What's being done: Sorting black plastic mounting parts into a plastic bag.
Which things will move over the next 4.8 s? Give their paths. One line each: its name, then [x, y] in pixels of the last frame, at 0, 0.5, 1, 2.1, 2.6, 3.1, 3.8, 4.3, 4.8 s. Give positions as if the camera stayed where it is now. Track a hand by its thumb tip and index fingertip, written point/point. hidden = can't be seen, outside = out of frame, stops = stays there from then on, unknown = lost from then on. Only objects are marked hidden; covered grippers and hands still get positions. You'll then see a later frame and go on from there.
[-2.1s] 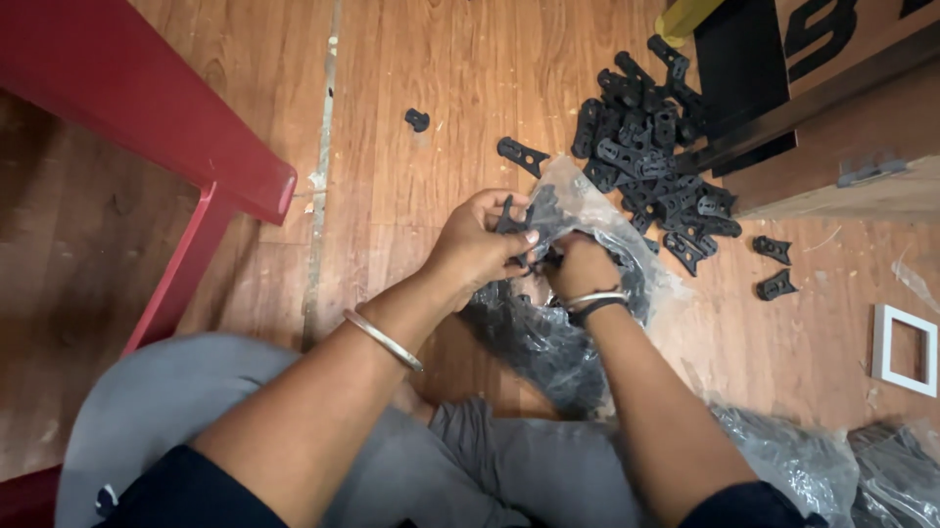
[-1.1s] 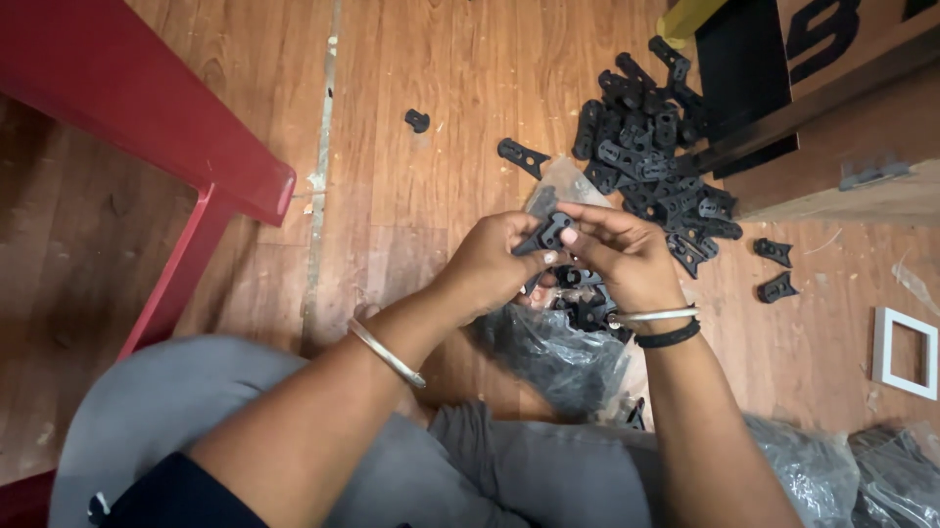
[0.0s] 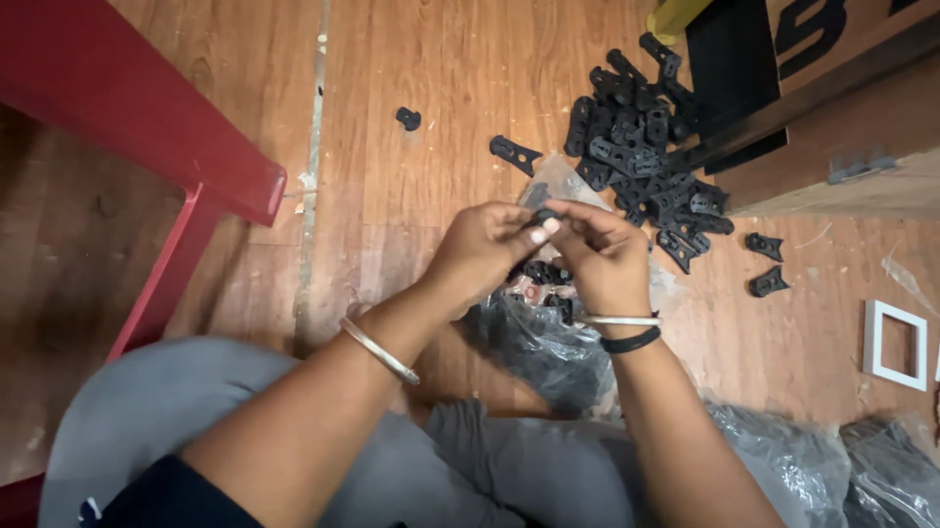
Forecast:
black forked mounting plate: [535, 229] [539, 249] hidden hidden hidden hidden hidden hidden hidden
black forked mounting plate: hidden hidden [574, 271] [508, 236] [523, 253] [531, 253] [539, 249] [521, 261] [512, 246]
left hand: [540, 227]/[539, 221] [555, 241]/[555, 256] [521, 203]/[505, 216] [504, 186]/[520, 211] [511, 186]/[543, 236] [527, 199]/[548, 247] [544, 217]/[551, 242] [535, 239]/[532, 230] [522, 220]/[504, 203]
right hand: [556, 228]/[550, 207] [566, 227]/[559, 206] [579, 284]/[569, 259] [531, 273]/[543, 263] [586, 223]/[595, 193] [557, 222]/[557, 213] [564, 221]/[561, 214] [547, 229]/[551, 223] [544, 223]/[543, 209]

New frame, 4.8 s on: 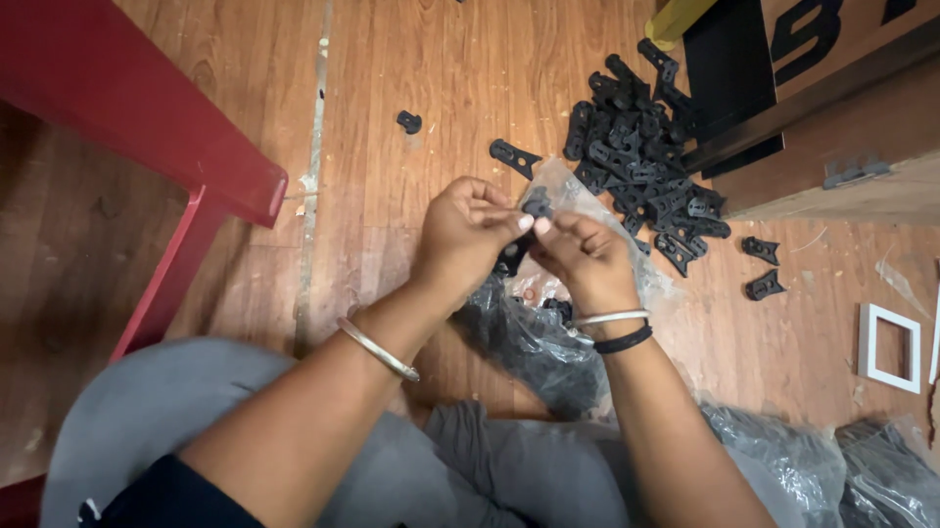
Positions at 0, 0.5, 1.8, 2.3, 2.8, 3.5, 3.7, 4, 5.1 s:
black forked mounting plate: hidden hidden hidden [546, 250] [529, 208] [522, 204] [519, 217] [525, 216] [553, 274]
small black plastic knob: hidden hidden hidden hidden hidden hidden hidden [582, 266] [589, 241]
left hand: [526, 223]/[508, 206] [520, 216]/[498, 185] [535, 253]/[516, 240] [547, 266]/[527, 256] [518, 225]/[520, 241] [513, 208]/[523, 206] [526, 206]/[520, 225] [531, 227]/[524, 225] [547, 281]/[548, 273]
right hand: [548, 227]/[547, 213] [571, 221]/[564, 223] [563, 271]/[598, 261] [567, 261]/[572, 262] [518, 266]/[532, 262] [515, 260]/[526, 258] [540, 270]/[548, 268] [586, 279]/[578, 268] [594, 247]/[601, 212]

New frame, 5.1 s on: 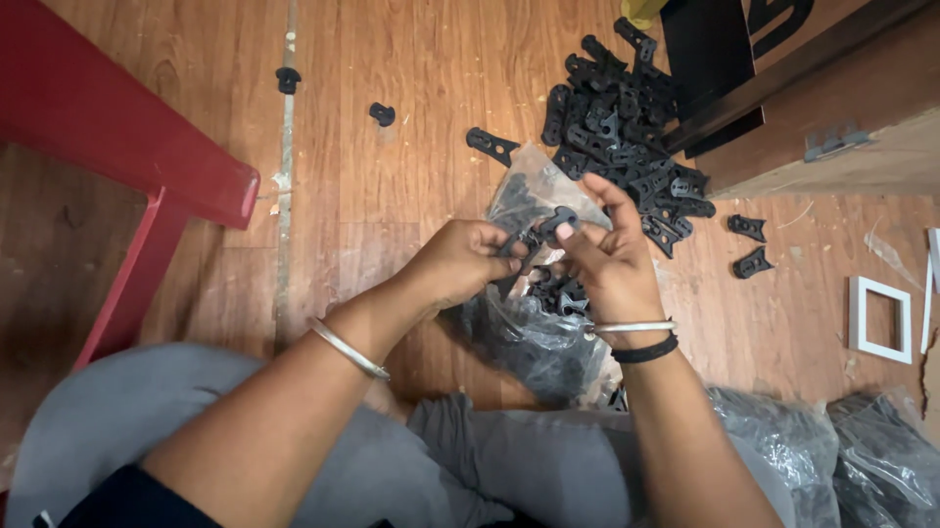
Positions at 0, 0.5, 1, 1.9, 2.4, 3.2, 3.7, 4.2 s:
clear plastic bag of black parts: [540, 308] [540, 308] [540, 308] [540, 308] [540, 308] [540, 308] [497, 229] [519, 260]
black forked mounting plate: [520, 260] [514, 260] [512, 264] hidden hidden [569, 138] stops
black forked mounting plate: hidden hidden hidden hidden hidden [361, 134] [427, 155] [415, 168]
small black plastic knob: [557, 224] [531, 232] [526, 241] hidden hidden hidden hidden hidden
left hand: [521, 268]/[523, 260] [522, 258]/[527, 251] [519, 259]/[529, 257] [514, 231]/[485, 199] [492, 203]/[449, 189] [290, 71]/[332, 83] [428, 144]/[436, 133] [392, 101]/[440, 143]
right hand: [562, 230]/[568, 194] [548, 232]/[535, 214] [543, 241]/[530, 225] [596, 200]/[588, 199] [557, 285]/[562, 273] [341, 78]/[336, 51] [381, 195]/[389, 190] [447, 246]/[440, 231]

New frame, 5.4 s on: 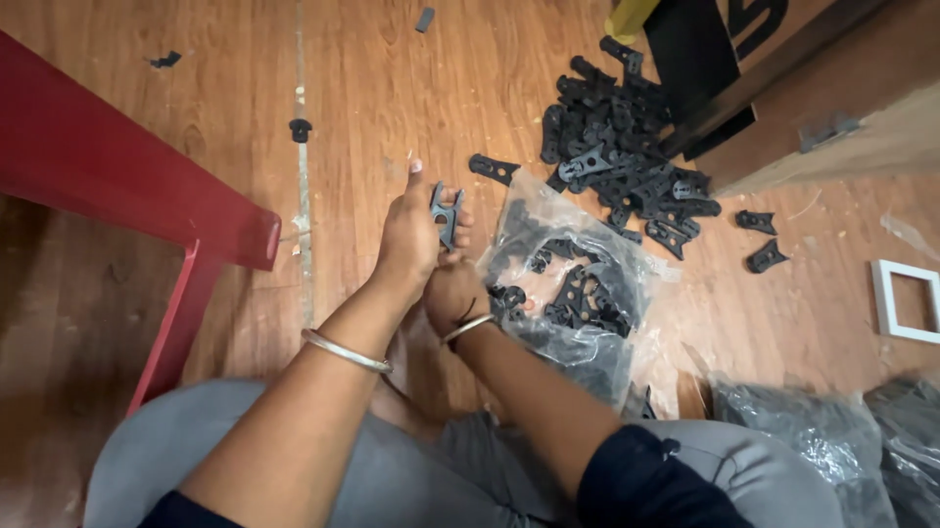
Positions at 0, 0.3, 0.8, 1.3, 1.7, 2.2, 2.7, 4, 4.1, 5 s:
black forked mounting plate: [446, 217] [481, 255] [521, 289] [521, 293] [535, 297] [516, 263] [525, 282] [516, 282] [513, 290] [521, 285]
small black plastic knob: hidden hidden [549, 263] [531, 265] [546, 264] [534, 260] [540, 258] [528, 261] [527, 263] hidden
left hand: [414, 165]/[457, 201] [469, 197]/[495, 244] [522, 239]/[538, 289] [521, 250]/[538, 288] [544, 273]/[548, 288] [526, 257]/[531, 263] [527, 245]/[539, 276] [520, 265]/[516, 264] [517, 269]/[512, 266] [517, 251]/[510, 261]
right hand: [433, 274]/[436, 273] [473, 310]/[493, 311] [556, 276]/[566, 231] [540, 270]/[539, 244] [567, 270]/[554, 251] [550, 268]/[543, 256] [559, 258]/[549, 246] [539, 261]/[537, 254] [537, 262]/[534, 257] [529, 267]/[531, 271]

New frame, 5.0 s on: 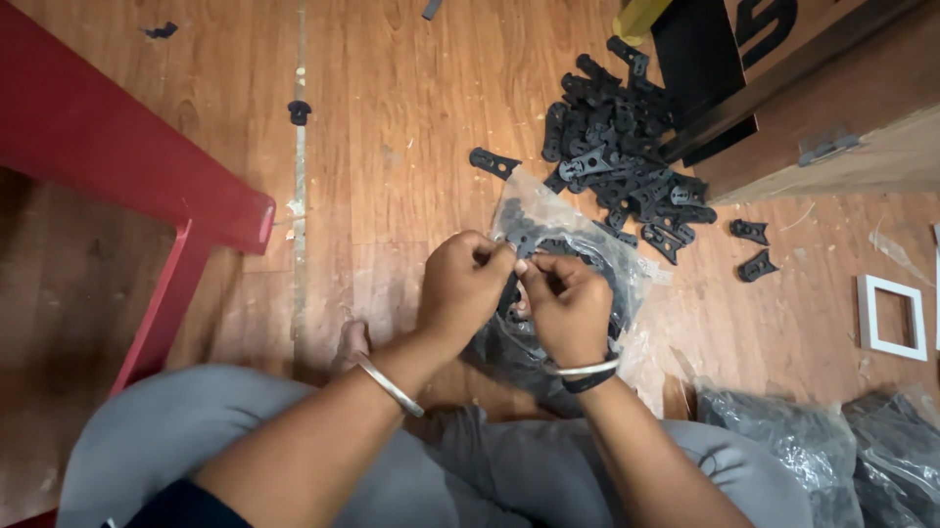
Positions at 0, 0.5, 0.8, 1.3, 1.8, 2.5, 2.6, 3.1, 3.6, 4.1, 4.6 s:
black forked mounting plate: hidden hidden hidden hidden hidden hidden hidden hidden [549, 287] [508, 266] [494, 259]
small black plastic knob: [300, 111] [300, 111] [300, 111] [300, 111] [247, 59] [561, 247] [643, 265] hidden hidden hidden hidden
left hand: [509, 247]/[501, 256] [583, 317]/[577, 286] [596, 356]/[584, 329] [581, 326]/[574, 298] [500, 186]/[503, 159] [511, 190]/[513, 183] [536, 254]/[535, 226] [569, 422]/[577, 364] [539, 272]/[553, 292] [507, 245]/[499, 263] [501, 237]/[505, 242]
right hand: [520, 263]/[522, 268] [674, 197]/[630, 210] [652, 221]/[588, 231] [622, 210]/[579, 226] [346, 149]/[341, 143] [565, 223]/[551, 225] [632, 241]/[639, 257] [562, 286]/[592, 290] [544, 316]/[552, 288] [578, 296]/[567, 280] [516, 291]/[515, 283]

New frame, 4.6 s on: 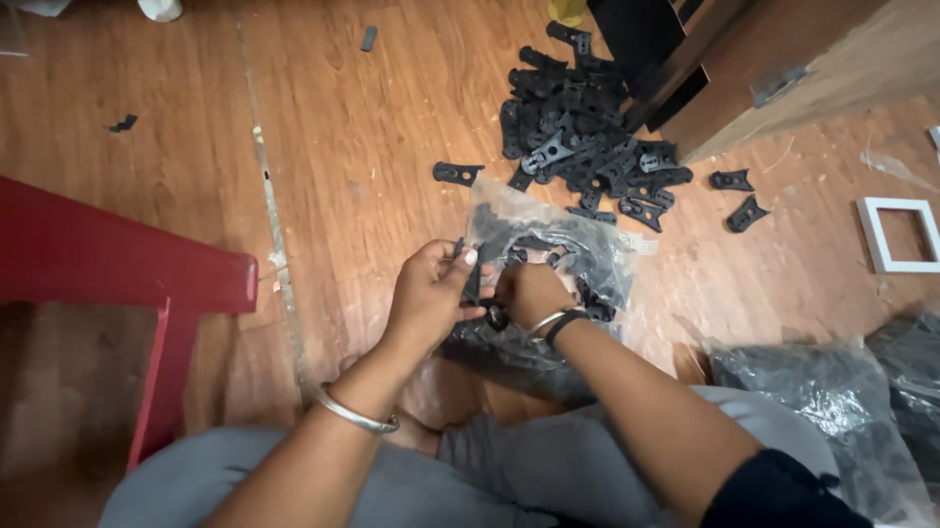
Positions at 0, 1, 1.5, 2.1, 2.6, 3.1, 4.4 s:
black forked mounting plate: [470, 276] [486, 289] [483, 294] [478, 290] [479, 272] hidden hidden
left hand: [471, 253]/[477, 257] [488, 278]/[498, 274] [479, 278]/[492, 275] [484, 263]/[486, 272] [476, 265]/[471, 264] [535, 368]/[525, 345] [470, 266]/[465, 266]
right hand: [506, 300]/[504, 292] [510, 254]/[500, 237] [504, 260]/[491, 248] [505, 263]/[492, 248] [494, 262]/[491, 248] [552, 304]/[545, 294] [528, 296]/[541, 276]

